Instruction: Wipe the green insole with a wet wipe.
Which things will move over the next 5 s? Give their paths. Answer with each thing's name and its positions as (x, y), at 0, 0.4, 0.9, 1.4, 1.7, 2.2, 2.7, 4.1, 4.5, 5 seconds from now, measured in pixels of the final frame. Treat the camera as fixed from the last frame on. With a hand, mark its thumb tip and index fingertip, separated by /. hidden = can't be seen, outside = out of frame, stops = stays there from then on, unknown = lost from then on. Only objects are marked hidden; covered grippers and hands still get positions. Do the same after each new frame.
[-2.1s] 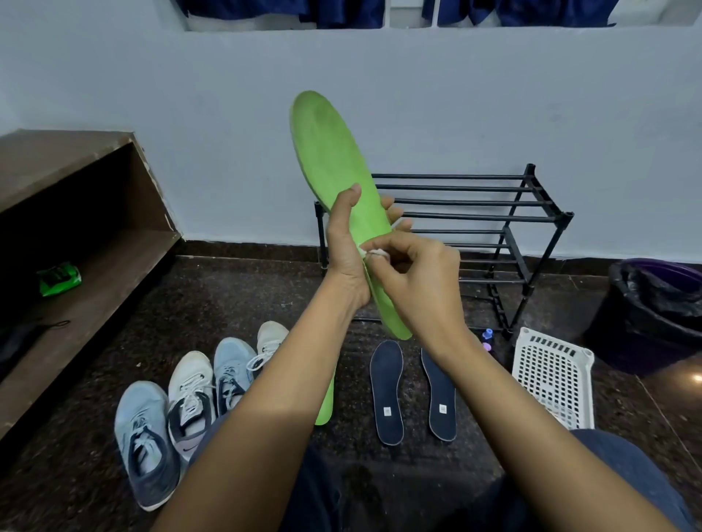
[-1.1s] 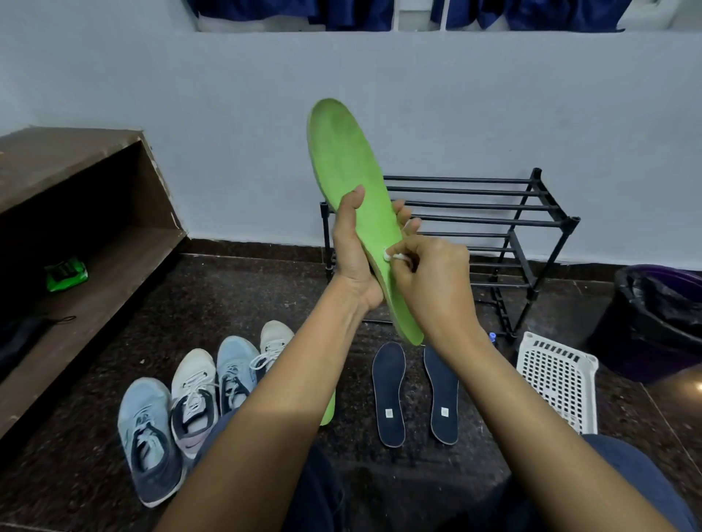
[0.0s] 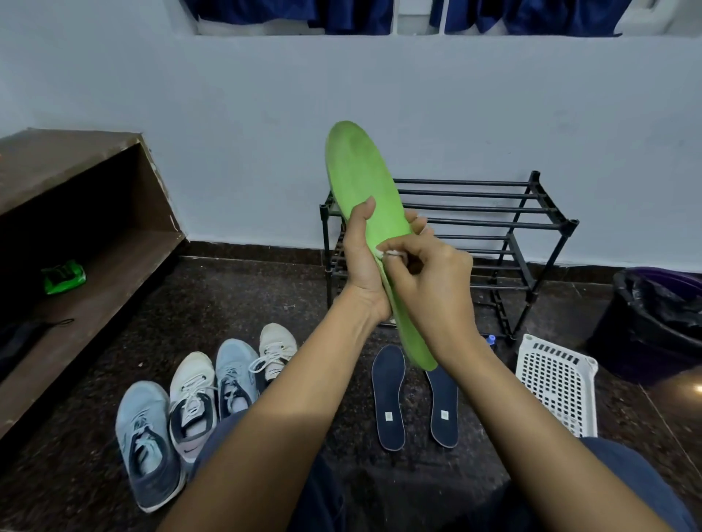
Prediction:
green insole: (386, 239) (361, 232) (385, 243) (393, 251) (384, 252) (394, 250) (393, 246) (389, 252) (382, 240) (372, 247)
white wet wipe: (388, 253) (378, 266) (403, 261) (399, 257) (393, 270) (410, 256) (404, 253) (401, 252) (382, 256) (382, 262)
left hand: (384, 198)/(419, 218) (349, 191)/(392, 194) (378, 191)/(415, 206) (381, 202)/(426, 225) (364, 195)/(415, 209) (390, 193)/(429, 215) (392, 195)/(427, 217) (371, 193)/(419, 215) (370, 192)/(413, 212) (354, 188)/(404, 209)
right hand: (394, 254)/(379, 245) (381, 265)/(365, 258) (409, 263)/(395, 256) (405, 257)/(390, 249) (401, 265)/(380, 263) (425, 254)/(409, 249) (407, 253)/(394, 246) (415, 256)/(401, 250) (386, 257)/(372, 250) (392, 261)/(373, 257)

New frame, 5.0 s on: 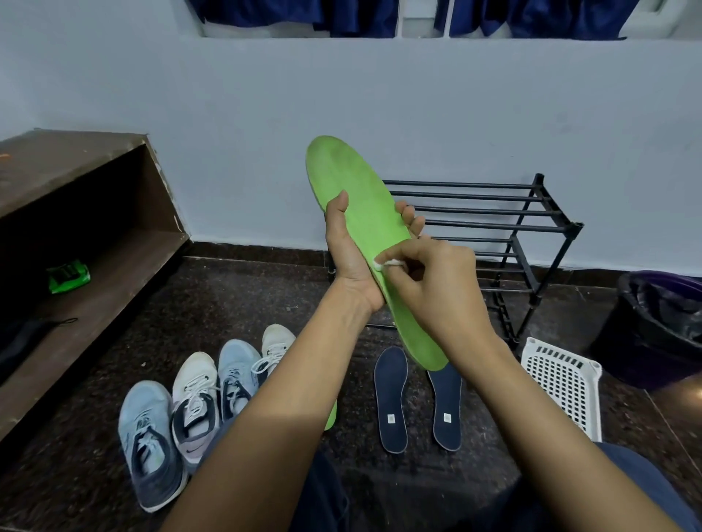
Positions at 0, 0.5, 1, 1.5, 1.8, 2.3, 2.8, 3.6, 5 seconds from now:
green insole: (377, 248) (391, 264) (382, 244) (376, 255) (393, 246) (381, 256) (394, 262) (404, 280) (398, 268)
white wet wipe: (387, 263) (398, 255) (388, 256) (387, 272) (394, 257) (394, 271) (402, 251) stops
left hand: (361, 189)/(410, 210) (370, 200)/(417, 223) (375, 196)/(414, 218) (358, 196)/(407, 213) (386, 202)/(427, 224) (367, 197)/(413, 217) (385, 209)/(430, 228) (396, 206)/(445, 239) (387, 199)/(430, 226)
right hand: (397, 263)/(379, 258) (409, 260)/(393, 253) (392, 257)/(377, 249) (390, 272)/(374, 268) (399, 260)/(385, 254) (396, 274)/(382, 269) (411, 255)/(397, 248) (406, 256)/(387, 241) (411, 255)/(395, 246)

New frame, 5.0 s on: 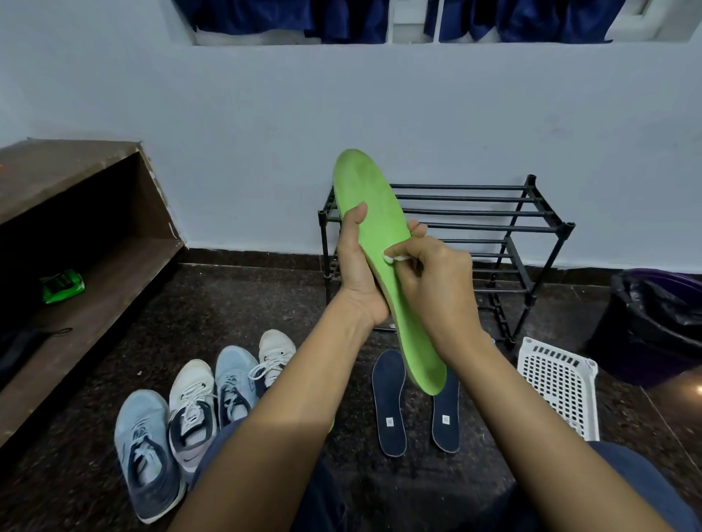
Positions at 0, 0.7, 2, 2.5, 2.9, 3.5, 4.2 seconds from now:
green insole: (391, 272) (397, 281) (388, 278) (368, 272) (394, 288) (401, 286) (395, 286)
white wet wipe: (395, 259) (404, 247) (389, 245) (372, 263) (384, 254) (396, 241) (389, 244)
left hand: (378, 203)/(421, 229) (379, 210)/(425, 224) (374, 203)/(416, 219) (348, 202)/(392, 211) (376, 213)/(416, 225) (391, 217)/(424, 232) (391, 217)/(424, 233)
right hand: (403, 258)/(387, 250) (409, 248)/(399, 239) (399, 249)/(385, 237) (378, 262)/(360, 256) (391, 256)/(376, 247) (405, 247)/(391, 237) (399, 248)/(383, 237)

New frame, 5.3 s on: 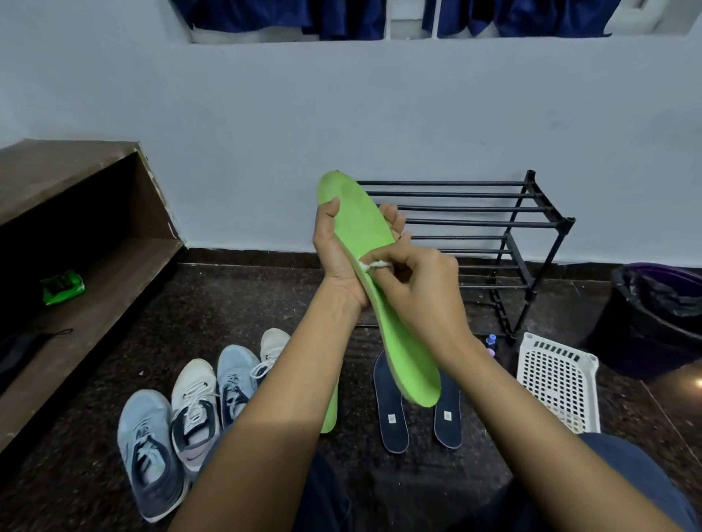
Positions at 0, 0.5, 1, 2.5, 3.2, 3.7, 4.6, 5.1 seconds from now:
green insole: (377, 287) (398, 299) (392, 293) (377, 273) (388, 278) (396, 284) (398, 290) (385, 289)
white wet wipe: (372, 265) (393, 246) (388, 259) (379, 291) (379, 263) (382, 267) (383, 253) (366, 269)
left hand: (349, 199)/(391, 208) (380, 219)/(420, 228) (382, 213)/(418, 214) (350, 201)/(394, 195) (367, 196)/(412, 194) (379, 193)/(423, 200) (401, 214)/(429, 213) (365, 193)/(403, 199)
right hand: (379, 268)/(362, 260) (405, 251)/(390, 243) (391, 260)/(376, 254) (375, 289)/(364, 284) (390, 262)/(397, 263) (391, 269)/(380, 257) (389, 245)/(380, 238) (364, 268)/(362, 263)

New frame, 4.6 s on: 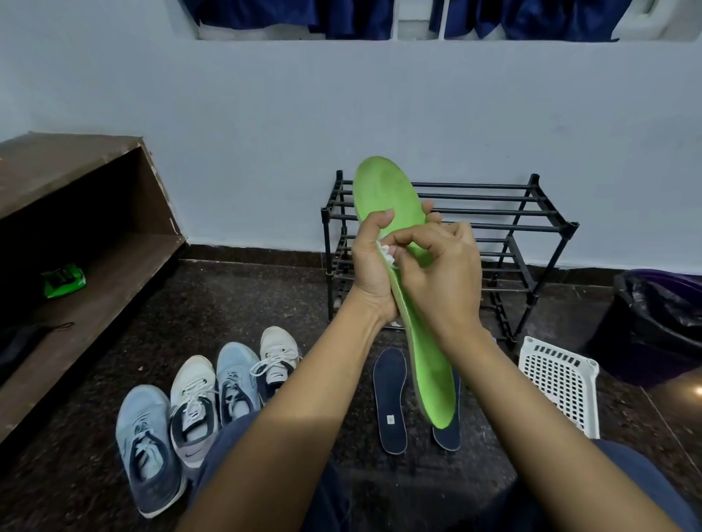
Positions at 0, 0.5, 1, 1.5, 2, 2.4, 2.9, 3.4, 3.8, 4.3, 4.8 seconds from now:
green insole: (401, 291) (389, 289) (396, 291) (413, 320) (411, 313) (402, 304) (407, 308) (413, 320) (391, 303) (399, 311) (400, 304)
white wet wipe: (387, 253) (370, 268) (376, 248) (376, 266) (386, 263) (380, 283) (380, 278) (377, 258) (369, 279) (372, 251) (376, 251)
left hand: (407, 214)/(434, 214) (371, 192)/(409, 199) (391, 209)/(419, 210) (365, 210)/(395, 215) (380, 208)/(410, 205) (366, 199)/(389, 189) (357, 212)/(388, 195) (367, 205)/(411, 210) (354, 188)/(404, 195) (368, 200)/(418, 220) (378, 202)/(418, 217)
right hand: (394, 245)/(385, 238) (368, 268)/(366, 263) (385, 239)/(379, 233) (378, 268)/(373, 263) (382, 260)/(383, 259) (371, 277)/(374, 275) (373, 278)/(374, 274) (377, 255)/(374, 250) (367, 278)/(364, 273) (374, 245)/(371, 241) (378, 248)/(374, 244)

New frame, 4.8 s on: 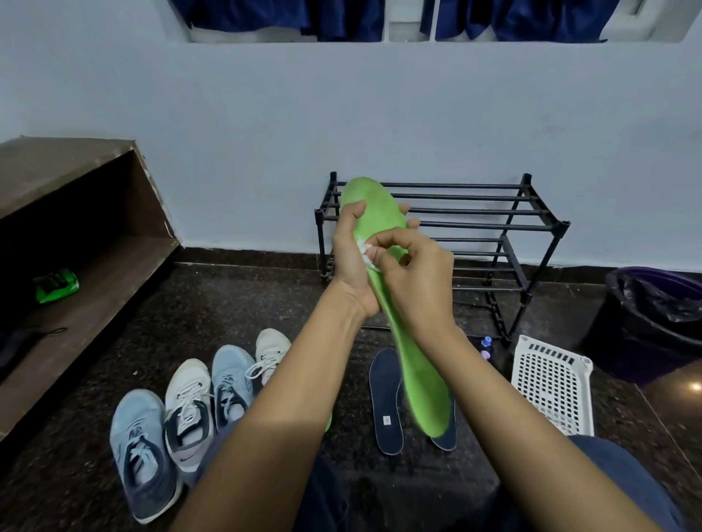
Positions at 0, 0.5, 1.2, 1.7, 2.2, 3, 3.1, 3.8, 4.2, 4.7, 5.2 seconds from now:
green insole: (392, 305) (379, 294) (384, 295) (382, 296) (391, 302) (396, 300) (394, 300) (395, 300) (407, 319) (404, 317) (390, 313)
white wet wipe: (366, 252) (356, 269) (367, 268) (362, 276) (373, 260) (372, 263) (372, 270) (388, 261) (400, 218) (394, 246) (363, 263)
left hand: (368, 204)/(408, 218) (346, 198)/(378, 206) (365, 200)/(388, 208) (355, 195)/(377, 204) (370, 205)/(392, 216) (364, 203)/(393, 210) (361, 201)/(388, 206) (368, 202)/(394, 212) (392, 212)/(423, 239) (376, 210)/(413, 231) (357, 190)/(404, 209)
right hand: (368, 249)/(364, 245) (355, 263)/(353, 261) (367, 261)/(367, 262) (357, 270)/(360, 268) (372, 258)/(374, 257) (371, 257)/(374, 257) (368, 262)/(373, 264) (389, 251)/(396, 256) (411, 215)/(417, 232) (401, 247)/(406, 254) (364, 257)/(361, 253)

